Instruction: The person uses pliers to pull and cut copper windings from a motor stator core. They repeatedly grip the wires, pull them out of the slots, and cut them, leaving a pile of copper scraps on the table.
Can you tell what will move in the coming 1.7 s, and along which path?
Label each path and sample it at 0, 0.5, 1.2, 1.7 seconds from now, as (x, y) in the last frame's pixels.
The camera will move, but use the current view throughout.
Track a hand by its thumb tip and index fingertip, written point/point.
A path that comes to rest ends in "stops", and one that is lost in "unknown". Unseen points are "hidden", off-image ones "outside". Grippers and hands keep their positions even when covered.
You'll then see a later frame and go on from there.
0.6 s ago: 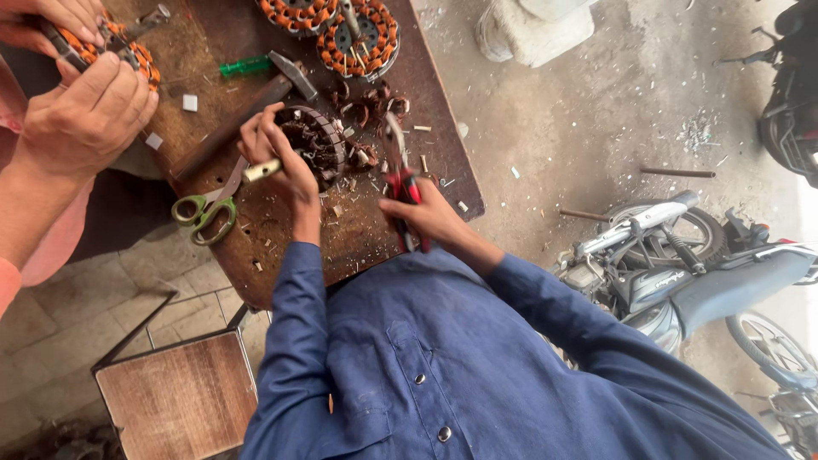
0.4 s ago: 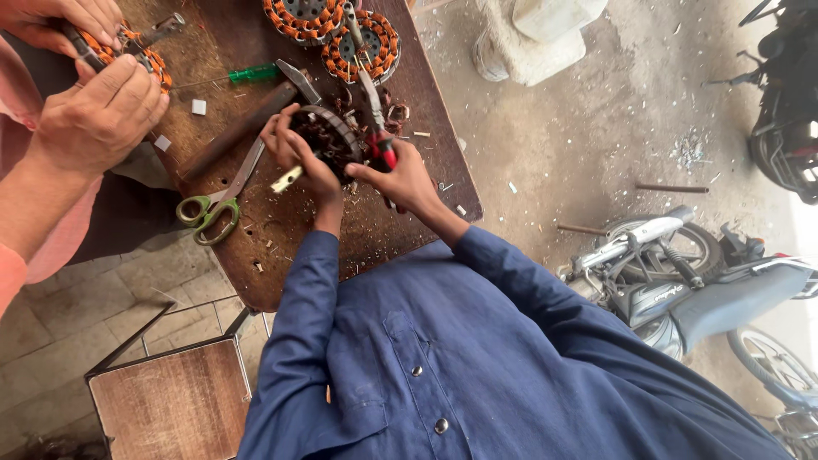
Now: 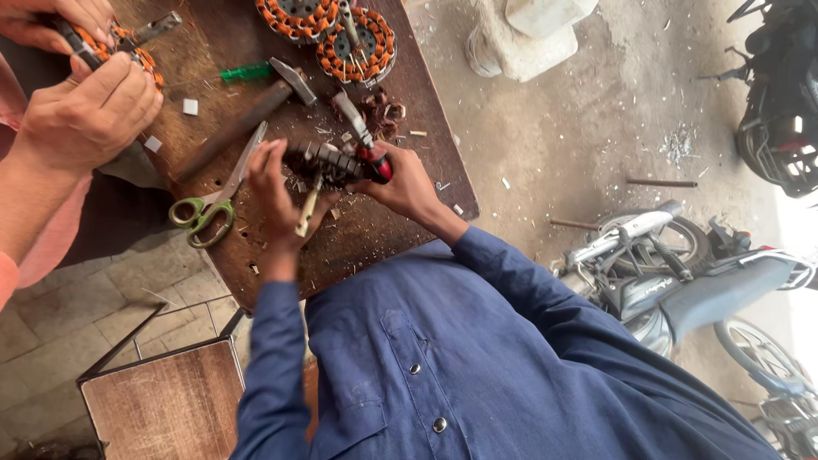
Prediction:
dark stator core with shaft: (325, 164) (326, 205) (330, 162) (321, 162)
red-handled pliers: (366, 144) (354, 177) (384, 209) (390, 188)
left hand: (345, 163)/(281, 104) (346, 222)/(331, 180) (324, 169)/(321, 152) (312, 148)/(319, 149)
right hand: (338, 186)/(353, 151) (349, 212)/(355, 177) (402, 231)/(374, 225) (394, 211)/(387, 211)

